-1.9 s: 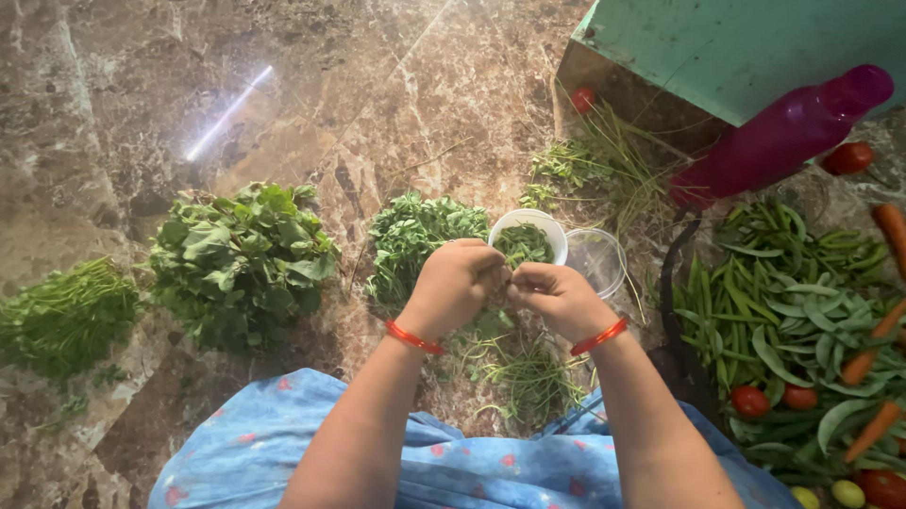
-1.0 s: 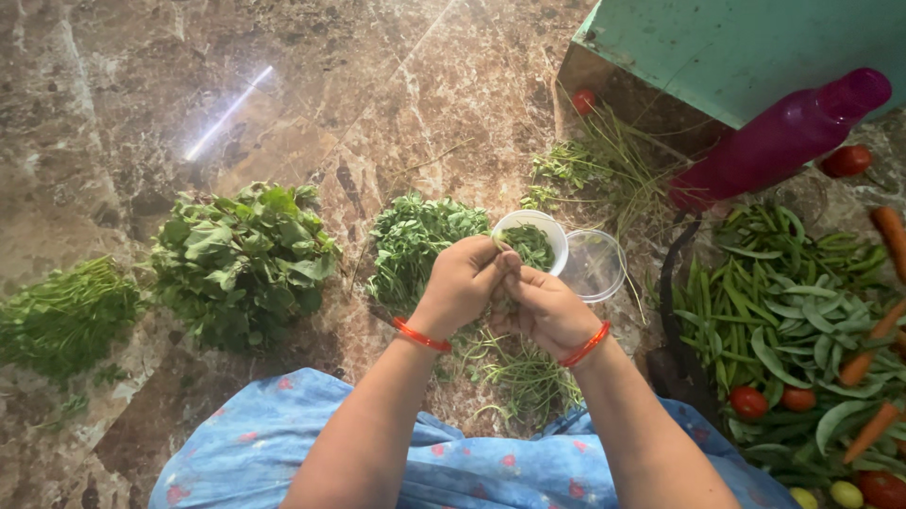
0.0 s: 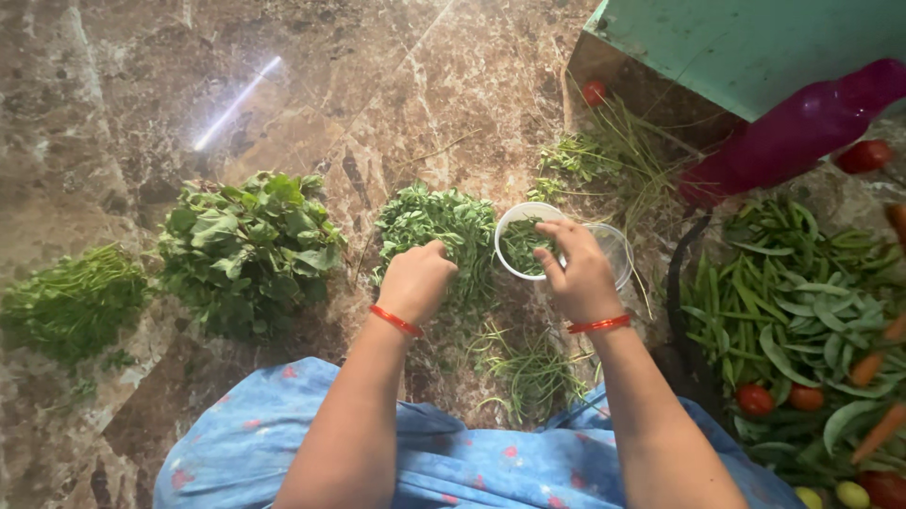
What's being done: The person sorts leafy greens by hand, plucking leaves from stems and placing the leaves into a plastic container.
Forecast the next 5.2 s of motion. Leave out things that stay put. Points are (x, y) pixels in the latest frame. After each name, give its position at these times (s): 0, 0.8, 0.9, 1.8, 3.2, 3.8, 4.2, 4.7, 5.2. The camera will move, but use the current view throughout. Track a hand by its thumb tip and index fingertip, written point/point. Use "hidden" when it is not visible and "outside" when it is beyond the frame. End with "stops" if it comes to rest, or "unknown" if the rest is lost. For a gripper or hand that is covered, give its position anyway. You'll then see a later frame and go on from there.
leafy green sprig: hidden (445, 236) (448, 233) (432, 221) hidden hidden hidden hidden hidden
leafy green sprig: hidden hidden hidden hidden hidden hidden (452, 228) (448, 256) (483, 285)
left hand: (440, 278)/(449, 280) (448, 277)/(448, 282) (455, 272)/(455, 276) (423, 192)/(416, 190) (504, 287)/(503, 285) (450, 233)/(451, 239) (449, 240)/(448, 246) (441, 209)/(439, 207) (487, 241)/(490, 236)
right hand: (538, 251)/(540, 226) (537, 250)/(539, 228) (537, 249)/(540, 228) (534, 259)/(535, 239) (572, 236)/(560, 244) (563, 232)/(560, 213) (549, 240)/(547, 222) (539, 247)/(536, 229) (508, 265)/(497, 265)

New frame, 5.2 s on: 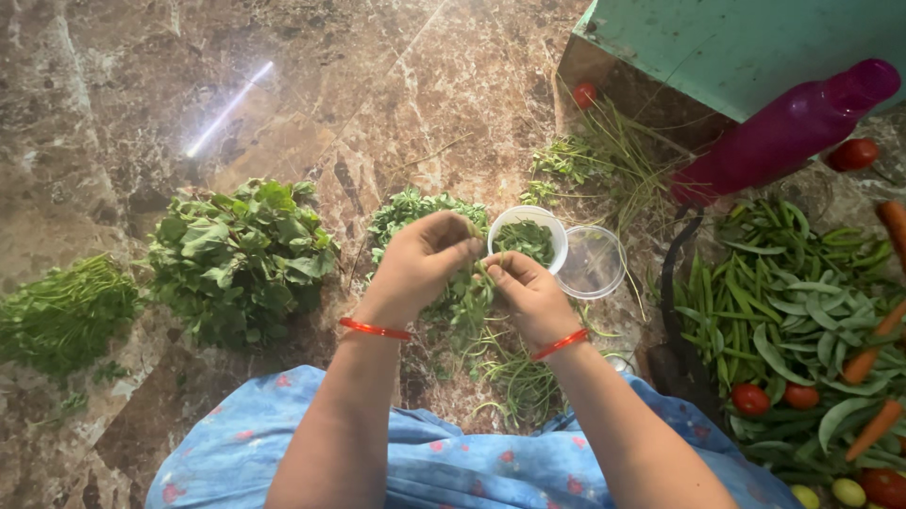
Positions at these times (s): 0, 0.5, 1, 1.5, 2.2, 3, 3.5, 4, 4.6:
leafy green sprig: (471, 290) (448, 288) (462, 287) (469, 288) (474, 289) (347, 227) (509, 283) (506, 280) (546, 281)
left hand: (474, 246)/(476, 241) (436, 238)/(435, 238) (449, 239)/(453, 233) (470, 243)/(471, 238) (466, 225)/(466, 227) (305, 193)/(310, 191) (503, 251)/(506, 236) (487, 241)/(488, 236) (482, 314)/(482, 298)
right hand: (496, 269)/(486, 269) (510, 258)/(499, 268) (493, 268)/(496, 223) (497, 270)/(484, 261) (502, 266)/(490, 267) (514, 264)/(505, 279) (511, 257)/(485, 242) (509, 262)/(496, 273) (550, 249)/(536, 257)

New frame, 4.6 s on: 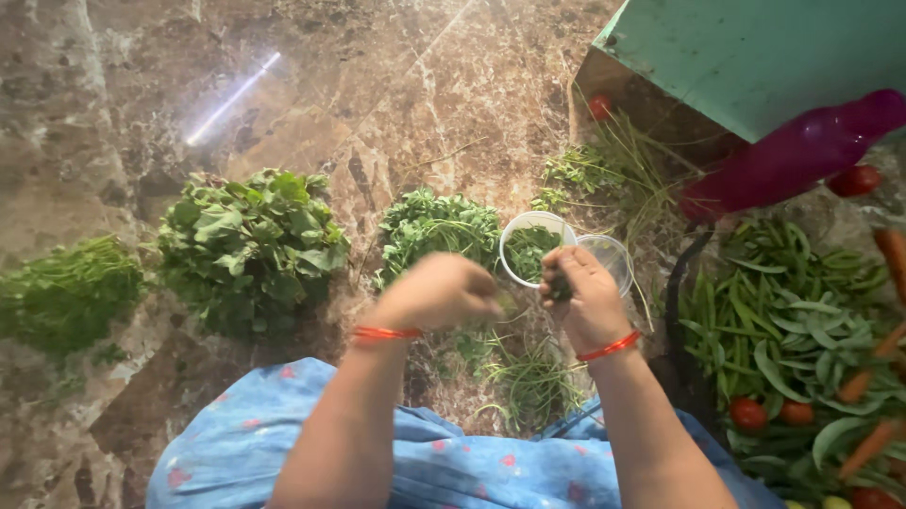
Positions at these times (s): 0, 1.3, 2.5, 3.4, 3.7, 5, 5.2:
leafy green sprig: hidden hidden (491, 273) (533, 277) (529, 288) (520, 304) (537, 283)
left hand: (498, 314)/(497, 299) (458, 309)/(458, 307) (471, 274)/(472, 262) (532, 288)/(526, 277) (515, 267)/(533, 285) (508, 232)/(509, 235) (538, 283)/(545, 267)
right hand: (567, 254)/(552, 261) (585, 238)/(578, 215) (547, 273)/(539, 262) (523, 316)/(535, 292) (552, 291)/(551, 283) (537, 296)/(525, 303) (544, 289)/(530, 290)

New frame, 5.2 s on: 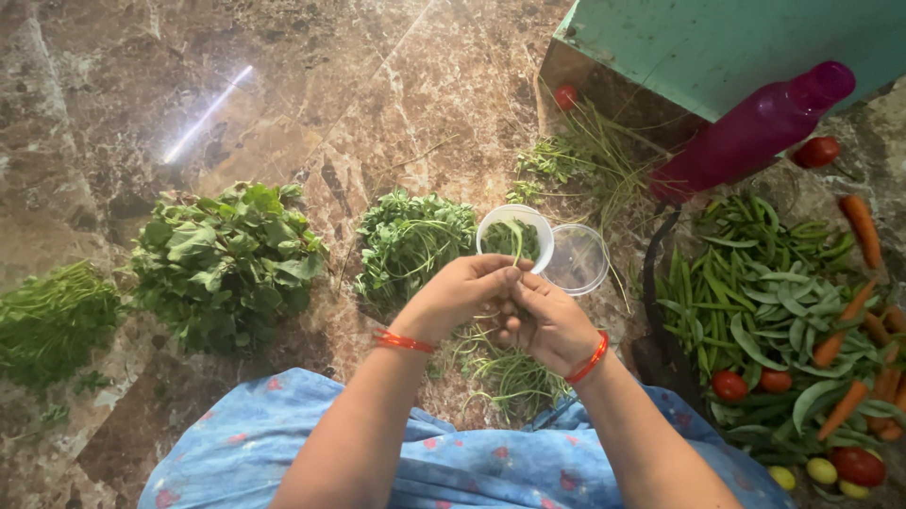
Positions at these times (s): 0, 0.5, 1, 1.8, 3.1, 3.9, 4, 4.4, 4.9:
leafy green sprig: hidden hidden hidden hidden (494, 274) (483, 288) (490, 290) (498, 282) (484, 252)
left hand: (513, 276)/(519, 259) (493, 270)/(500, 276) (444, 309)/(444, 305) (405, 263)/(407, 267) (504, 274)/(495, 265) (454, 216)/(458, 214) (471, 229)/(479, 227) (504, 255)/(507, 264) (488, 239)/(499, 243)
right hand: (519, 281)/(506, 283) (518, 300)/(513, 314) (524, 251)/(546, 206) (535, 245)/(534, 227) (499, 285)/(493, 282) (501, 270)/(484, 286) (505, 265)/(485, 278) (513, 274)/(487, 273) (502, 267)/(480, 254)

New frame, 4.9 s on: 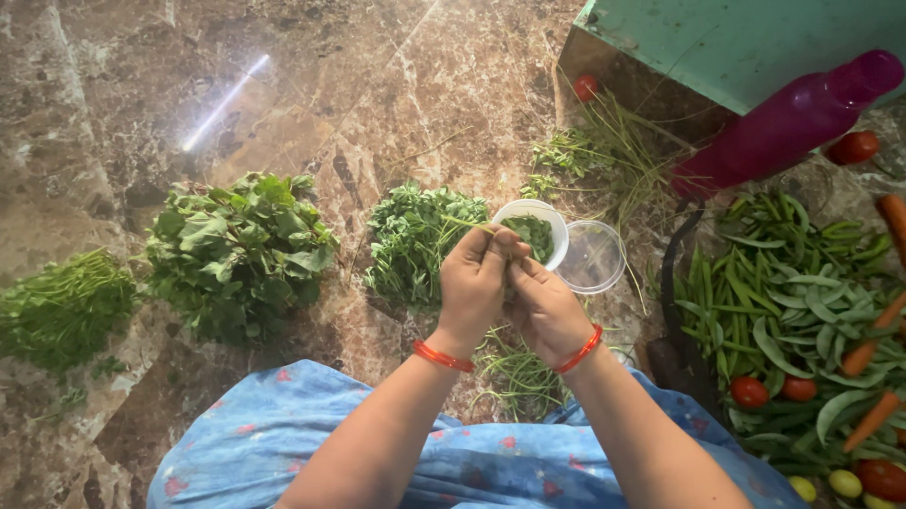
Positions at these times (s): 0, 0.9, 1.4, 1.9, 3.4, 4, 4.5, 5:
leafy green sprig: hidden hidden hidden (450, 230) (516, 277) stops
left hand: (503, 234)/(514, 239) (532, 398)/(509, 373) (446, 239)/(435, 243) (444, 234)/(436, 233) (496, 241)/(493, 244) (494, 236)/(487, 241) (498, 238)/(488, 242) (505, 244)/(493, 249)
right hand: (517, 263)/(494, 249) (549, 242)/(555, 213) (540, 257)/(535, 232) (535, 261)/(533, 236) (554, 252)/(524, 263) (574, 242)/(527, 256) (570, 241)/(523, 261) (540, 268)/(519, 267)

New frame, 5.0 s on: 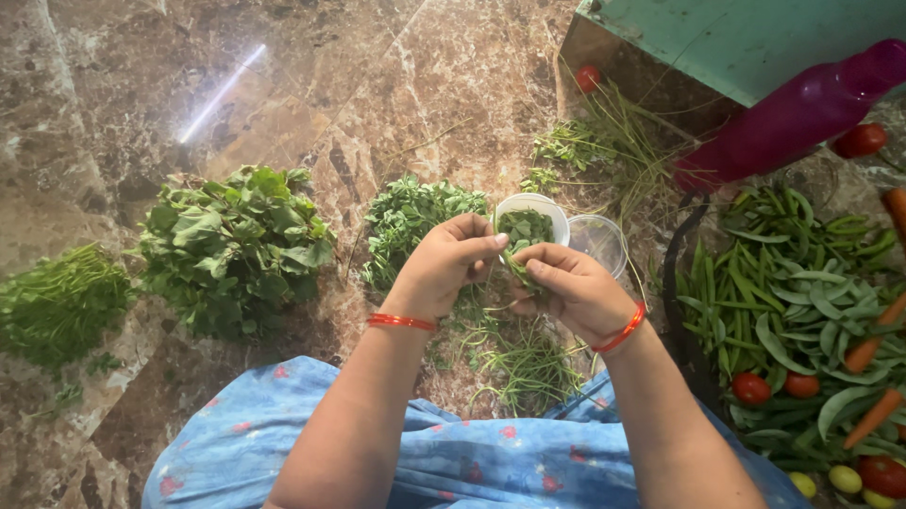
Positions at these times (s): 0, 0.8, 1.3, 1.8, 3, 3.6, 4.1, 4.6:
leafy green sprig: (521, 271) (554, 254) (637, 218) (628, 216) (520, 270) hidden hidden hidden
left hand: (503, 237)/(491, 242) (496, 242)/(508, 241) (503, 246)/(503, 247) (576, 364)/(566, 344) (524, 249)/(522, 247) (517, 349)/(509, 339) (472, 294)/(471, 296) (469, 282)/(466, 271)
right hand: (539, 261)/(517, 260) (584, 248)/(562, 240) (657, 218)/(650, 205) (654, 217)/(644, 205) (530, 267)/(519, 261) (554, 237)/(543, 233) (542, 241)/(544, 221) (537, 248)/(540, 230)

